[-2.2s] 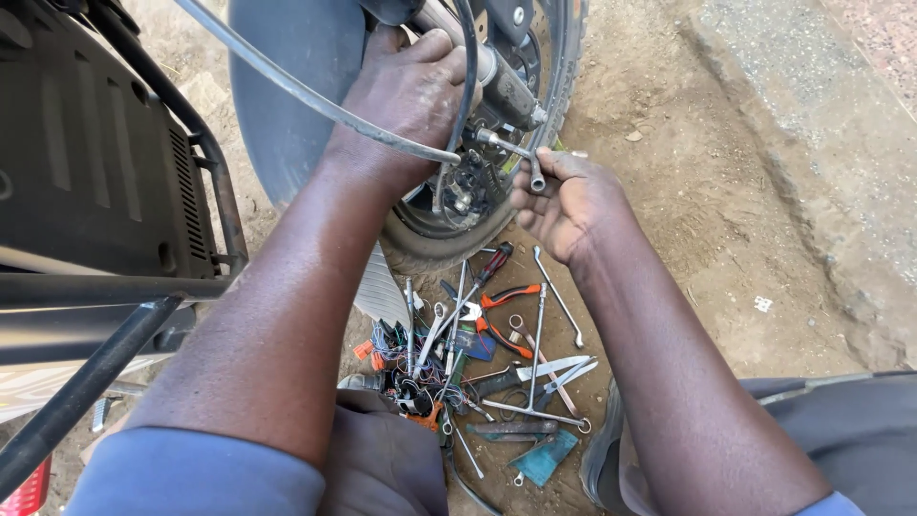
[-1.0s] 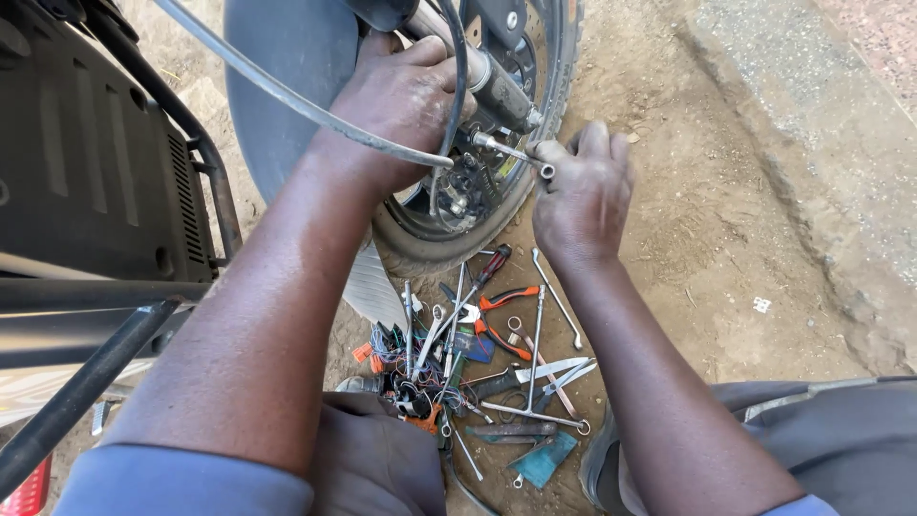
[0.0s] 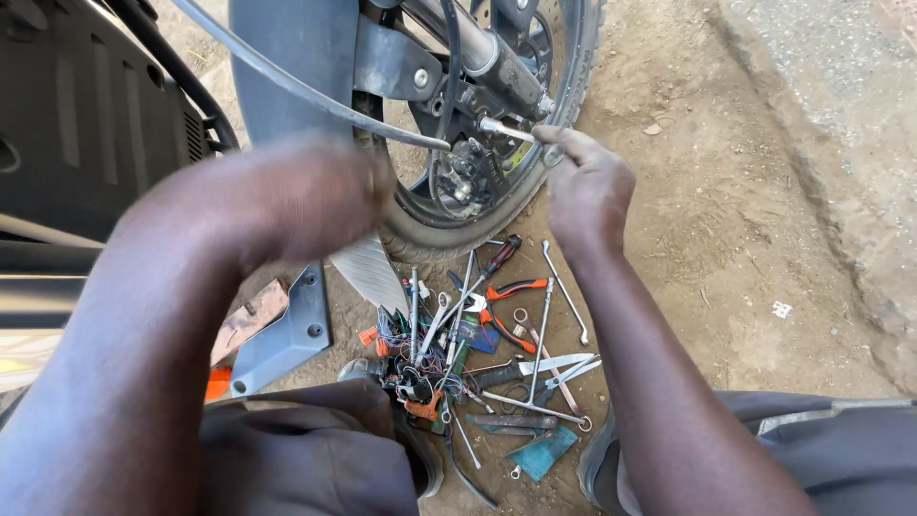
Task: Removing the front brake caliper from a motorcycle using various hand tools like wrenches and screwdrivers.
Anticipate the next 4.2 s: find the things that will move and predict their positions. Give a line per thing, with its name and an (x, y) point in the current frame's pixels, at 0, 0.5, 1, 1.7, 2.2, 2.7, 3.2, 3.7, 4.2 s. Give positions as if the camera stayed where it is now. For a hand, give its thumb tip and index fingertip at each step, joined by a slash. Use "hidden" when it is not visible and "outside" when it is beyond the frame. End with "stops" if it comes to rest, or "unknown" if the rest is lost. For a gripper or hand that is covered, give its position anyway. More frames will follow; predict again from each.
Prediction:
Y-shaped metal socket wrench: (530, 138) (546, 140) (521, 137) (524, 149) (542, 162) (525, 158) (538, 158) (537, 147) (536, 156)
left hand: (371, 210)/(387, 235) (520, 143)/(543, 153) (529, 127)/(533, 144) (530, 144)/(542, 148) (547, 143)/(554, 153) (525, 137)/(546, 142) (524, 131)/(534, 148) (538, 132)/(542, 142) (524, 130)/(543, 143)
right hand: (551, 155)/(536, 127) (543, 157)/(585, 103) (572, 101)/(583, 72) (578, 87)/(563, 153) (538, 220)/(554, 230) (542, 167)/(570, 194) (545, 214)/(550, 233) (577, 170)/(588, 175) (551, 196)/(553, 194)

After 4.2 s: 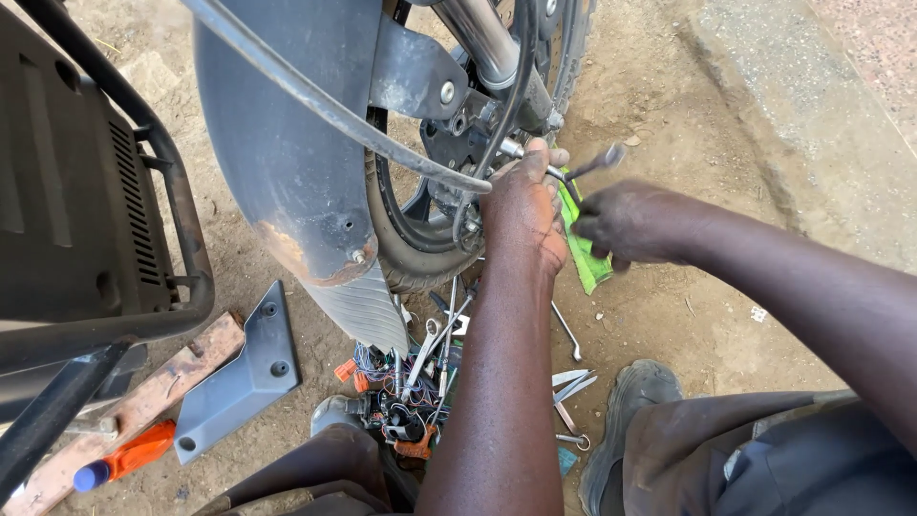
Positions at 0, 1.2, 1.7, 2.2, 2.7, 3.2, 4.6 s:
Y-shaped metal socket wrench: (566, 176) (574, 211) (540, 296) (558, 382) (580, 374) hidden hidden
black brake caliper: (467, 212) (467, 212) (467, 212) (467, 212) (467, 212) (486, 196) (476, 208)
left hand: (538, 145)/(560, 159) (545, 174)/(543, 174) (554, 281)/(552, 295) (558, 357)/(558, 365) (597, 320)/(574, 304) (441, 176)/(406, 152) (479, 181)/(469, 182)
right hand: (575, 219)/(572, 215) (505, 135)/(521, 163) (597, 202)/(584, 203) (541, 325)/(538, 331) (615, 281)/(610, 292) (507, 167)/(479, 173) (480, 172)/(473, 188)

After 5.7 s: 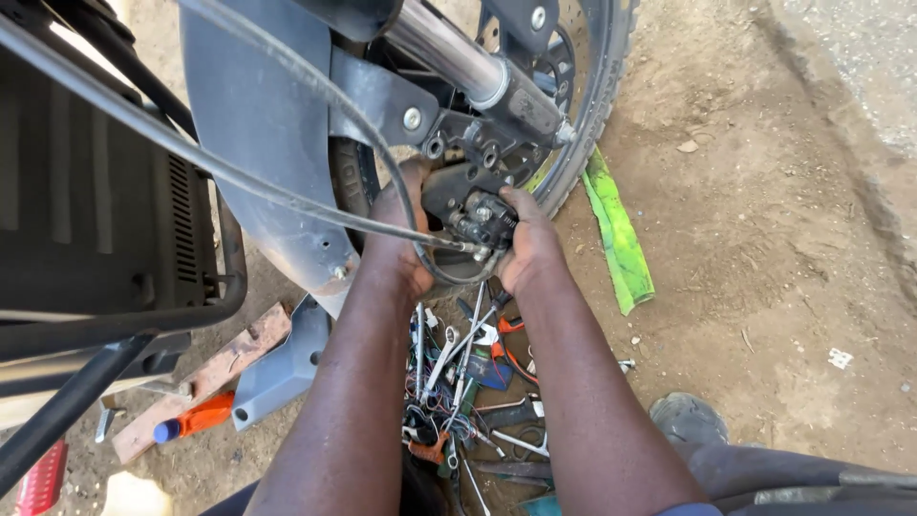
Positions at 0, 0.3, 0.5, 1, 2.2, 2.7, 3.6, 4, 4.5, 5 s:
left hand: (424, 158)/(419, 175) (448, 150)/(440, 162) (444, 155)/(438, 169) (446, 162)/(453, 168) (438, 211)/(479, 200) (462, 184)/(456, 177) (469, 198)/(472, 191) (466, 197)/(469, 195) (460, 195)/(464, 177) (460, 199)/(448, 180)
right hand: (503, 190)/(494, 200) (497, 193)/(495, 201) (503, 193)/(500, 204) (499, 188)/(500, 200) (513, 184)/(511, 191) (497, 185)/(480, 211) (575, 400)/(575, 413) (556, 449)/(558, 456) (555, 455)/(557, 455) (496, 305)/(491, 295)

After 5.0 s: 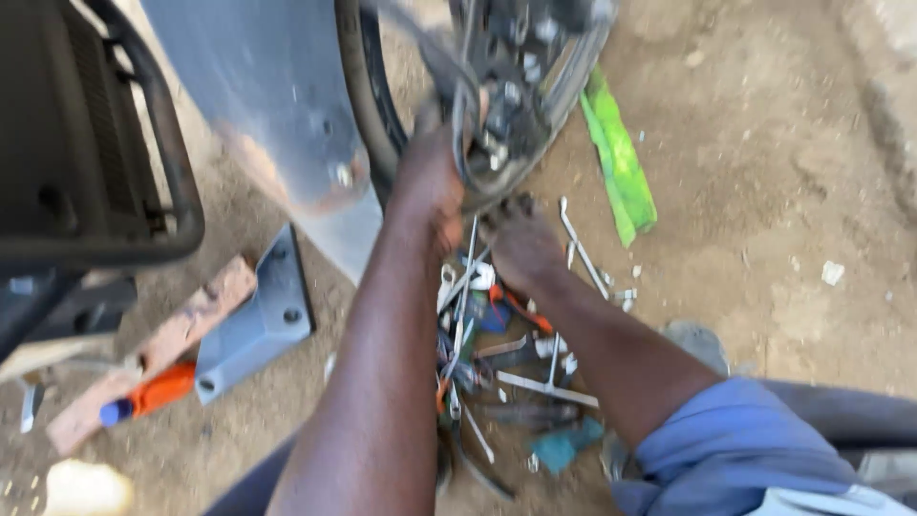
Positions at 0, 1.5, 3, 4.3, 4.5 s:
screwdriver with red and black handle: (484, 252) (633, 120) (608, 129) (615, 106) (584, 147)
left hand: (487, 89)/(456, 81) (504, 101)/(494, 104) (493, 107)/(487, 111) (489, 104)/(480, 103) (486, 113)/(484, 118)
right hand: (495, 245)/(487, 235) (624, 152)/(608, 131) (567, 155)/(576, 160) (610, 162)/(604, 165) (569, 192)/(560, 185)

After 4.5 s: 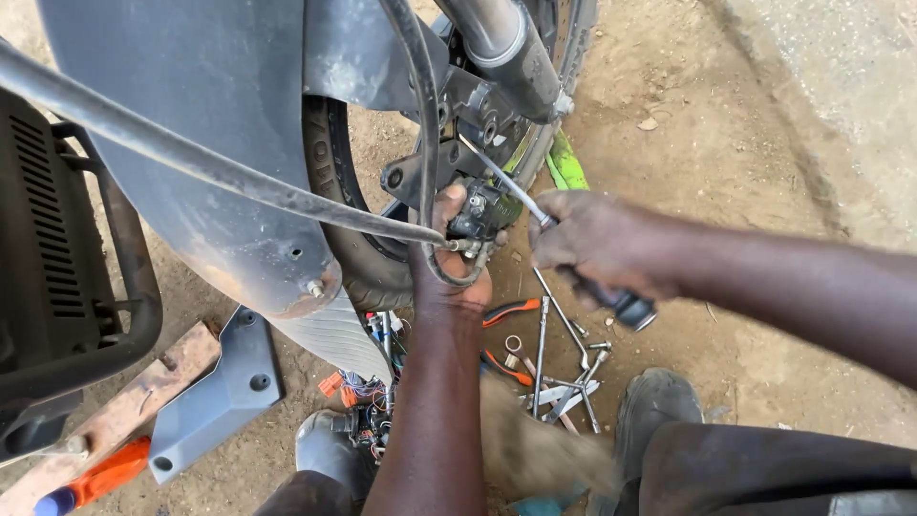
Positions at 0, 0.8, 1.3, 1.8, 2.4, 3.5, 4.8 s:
black brake caliper: (477, 202) (477, 203) (471, 212) (481, 209) (477, 213) (469, 223) (470, 220)
screwdriver with red and black handle: (556, 232) (542, 246) (532, 247) (657, 147) (572, 111) (551, 235) (611, 146)
left hand: (458, 182)/(456, 185) (460, 192)/(457, 184) (452, 199)/(458, 191) (462, 194)/(464, 174) (464, 205)/(448, 178) (454, 203)/(455, 186) (425, 243)/(453, 200)
right hand: (544, 268)/(534, 258) (534, 263)/(525, 262) (530, 258)/(531, 256) (634, 177)/(659, 175) (573, 97)/(666, 105) (539, 234)/(566, 240) (575, 159)/(634, 160)

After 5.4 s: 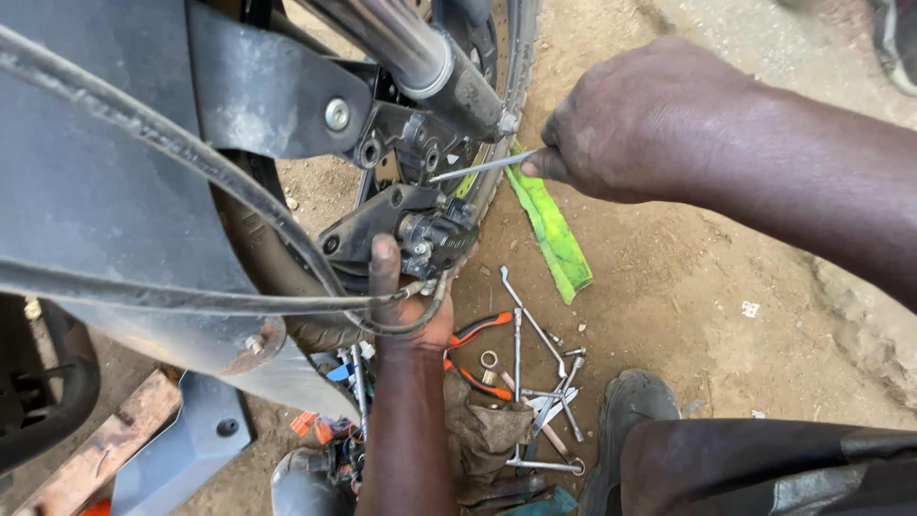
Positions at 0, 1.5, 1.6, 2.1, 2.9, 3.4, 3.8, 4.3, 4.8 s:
black brake caliper: (426, 234) (429, 235) (426, 237) (427, 238) (430, 225) (434, 238) (435, 218) (439, 227) (442, 225)
screwdriver with red and black handle: (552, 153) (546, 181) (545, 204) (537, 204) (567, 164) (533, 163) (548, 181) (574, 301) (630, 329)
left hand: (387, 245)/(410, 203) (406, 239)/(416, 213) (406, 240)/(409, 216) (383, 252)/(405, 232) (410, 223)/(405, 194) (405, 249)/(404, 206) (399, 234)/(410, 212) (430, 206)/(437, 197) (443, 200)/(420, 181)
right hand: (524, 159)/(592, 161) (523, 206)/(589, 212) (536, 223)/(591, 230) (520, 219)/(541, 218) (537, 199)/(583, 189) (506, 171)/(573, 167) (534, 208)/(579, 222) (581, 331)/(597, 320) (616, 313)/(616, 314)

